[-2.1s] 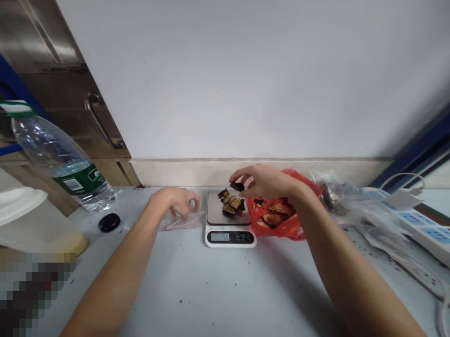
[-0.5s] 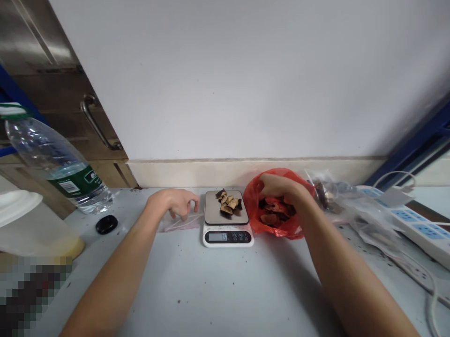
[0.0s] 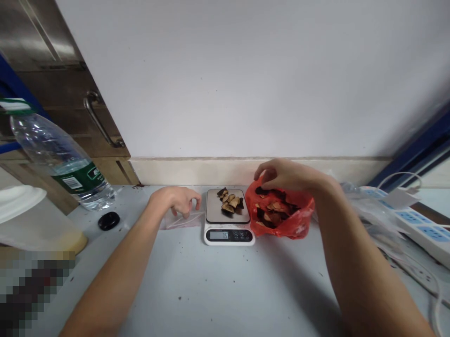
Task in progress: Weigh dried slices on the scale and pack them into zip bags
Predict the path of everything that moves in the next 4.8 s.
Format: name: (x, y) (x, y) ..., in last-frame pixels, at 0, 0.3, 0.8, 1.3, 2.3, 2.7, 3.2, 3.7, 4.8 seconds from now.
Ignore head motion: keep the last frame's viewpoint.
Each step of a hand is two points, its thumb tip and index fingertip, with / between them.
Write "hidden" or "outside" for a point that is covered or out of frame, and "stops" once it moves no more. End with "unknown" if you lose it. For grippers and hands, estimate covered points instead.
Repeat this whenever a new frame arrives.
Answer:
clear zip bag: (182, 217) (181, 217) (181, 217) (192, 194) (190, 196) (190, 198) (193, 197) (204, 185) (203, 196)
left hand: (182, 219)/(195, 213) (179, 218)/(193, 212) (178, 214)/(191, 211) (194, 188)/(197, 179) (184, 186)/(194, 182) (185, 190)/(195, 186) (191, 191)/(197, 187) (202, 173)/(201, 171) (211, 212)/(212, 185)
right hand: (266, 188)/(254, 184) (238, 191)/(231, 188) (266, 197)/(259, 199) (211, 189)/(202, 187) (272, 202)/(271, 198) (270, 197)/(258, 188) (229, 186)/(220, 184) (216, 184)/(219, 196) (280, 213)/(275, 209)

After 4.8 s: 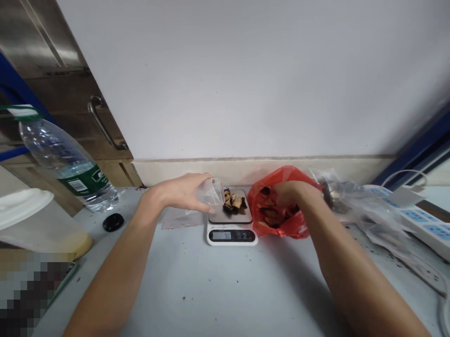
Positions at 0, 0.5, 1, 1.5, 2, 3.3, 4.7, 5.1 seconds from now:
left hand: (213, 212)/(214, 185) (213, 211)/(212, 185) (212, 211)/(213, 186) (209, 212)/(207, 189) (208, 212)/(206, 189) (204, 212)/(201, 195) stops
right hand: (282, 213)/(278, 208) (281, 200)/(272, 199) (238, 198)/(234, 198) (266, 191)/(258, 194) (268, 191)/(260, 190) unknown

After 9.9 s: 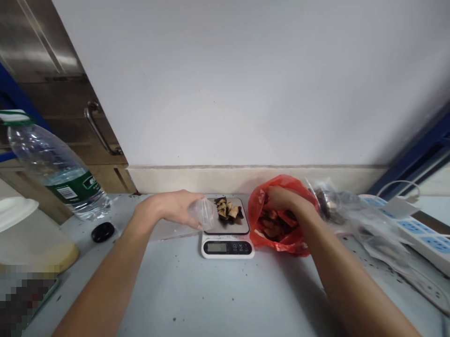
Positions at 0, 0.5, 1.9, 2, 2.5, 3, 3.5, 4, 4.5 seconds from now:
thin dried slice: hidden hidden (239, 193) (240, 193) (238, 193) (230, 203) hidden hidden hidden
left hand: (202, 229)/(202, 211) (204, 233)/(207, 210) (196, 224)/(196, 208) stops
right hand: (267, 210)/(267, 213) (284, 203)/(279, 207) (238, 195)/(235, 195) (239, 195)/(237, 196) (238, 196)/(237, 197) (234, 204)/(227, 204) (246, 192)/(242, 194) (244, 192)/(239, 193) (237, 214)/(227, 198)

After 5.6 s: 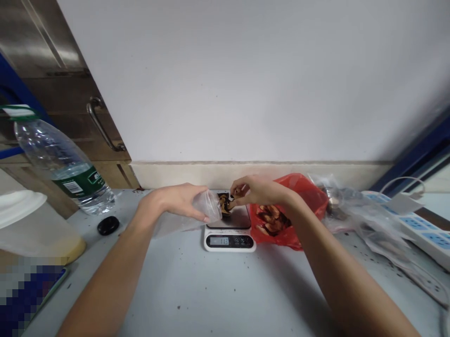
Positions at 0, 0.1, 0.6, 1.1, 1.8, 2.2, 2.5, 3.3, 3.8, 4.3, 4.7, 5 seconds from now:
clear zip bag: (202, 208) (205, 206) (204, 202) (192, 205) (193, 209) (196, 209) (198, 209) (199, 202) (191, 207) (195, 210) (187, 206) (188, 207)
small bunch of dried slices: (233, 199) (232, 194) (194, 218) (178, 215) (176, 219) (178, 218) (184, 221) (192, 218) (183, 217) (183, 222) (174, 218) (174, 217)
bunch of brown dried slices: (226, 206) (226, 206) (226, 206) (221, 203) (230, 203) (225, 201) (225, 191) hidden hidden hidden hidden hidden
left hand: (209, 222)/(208, 205) (212, 222)/(209, 203) (213, 213)/(211, 191) (203, 213)/(199, 193) (204, 219)/(203, 201) (203, 220)/(202, 203) (207, 221)/(204, 201) (217, 211)/(213, 191) (205, 213)/(202, 194) (207, 219)/(205, 200) (193, 216)/(196, 198) (194, 218)/(198, 200)
right hand: (232, 205)/(231, 200) (228, 203)/(226, 199) (216, 185)/(213, 179) (213, 218)/(214, 202) (230, 212)/(224, 216) (227, 208)/(227, 212) (226, 198)/(227, 202) (217, 183)/(215, 175) (227, 228)/(216, 208) (219, 202)/(213, 201) (231, 269)/(219, 256) (226, 273)/(223, 273)

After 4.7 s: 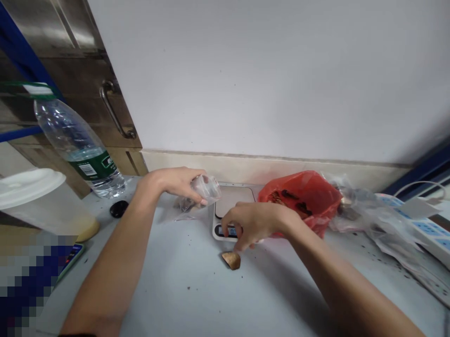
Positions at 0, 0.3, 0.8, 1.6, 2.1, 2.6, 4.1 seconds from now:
clear zip bag: (198, 194) (199, 195) (220, 195) (261, 183) (262, 178) (251, 189) (309, 194)
small bunch of dried slices: (186, 204) (186, 204) (209, 207) (257, 199) (258, 193) (248, 200) (297, 205)
tan dried slice with dark back: (231, 259) (228, 257) (235, 185) hidden hidden hidden hidden
left hand: (205, 204)/(206, 188) (206, 206)/(208, 190) (233, 208)/(232, 185) (258, 172)/(250, 154) (255, 162)/(240, 163) (251, 166)/(247, 175) (348, 159)/(326, 155)
right hand: (240, 256)/(227, 244) (235, 260)/(232, 259) (244, 185)/(240, 183) (284, 174)/(293, 173) (287, 171)/(299, 167) (258, 174)/(255, 174) (329, 183)/(311, 186)

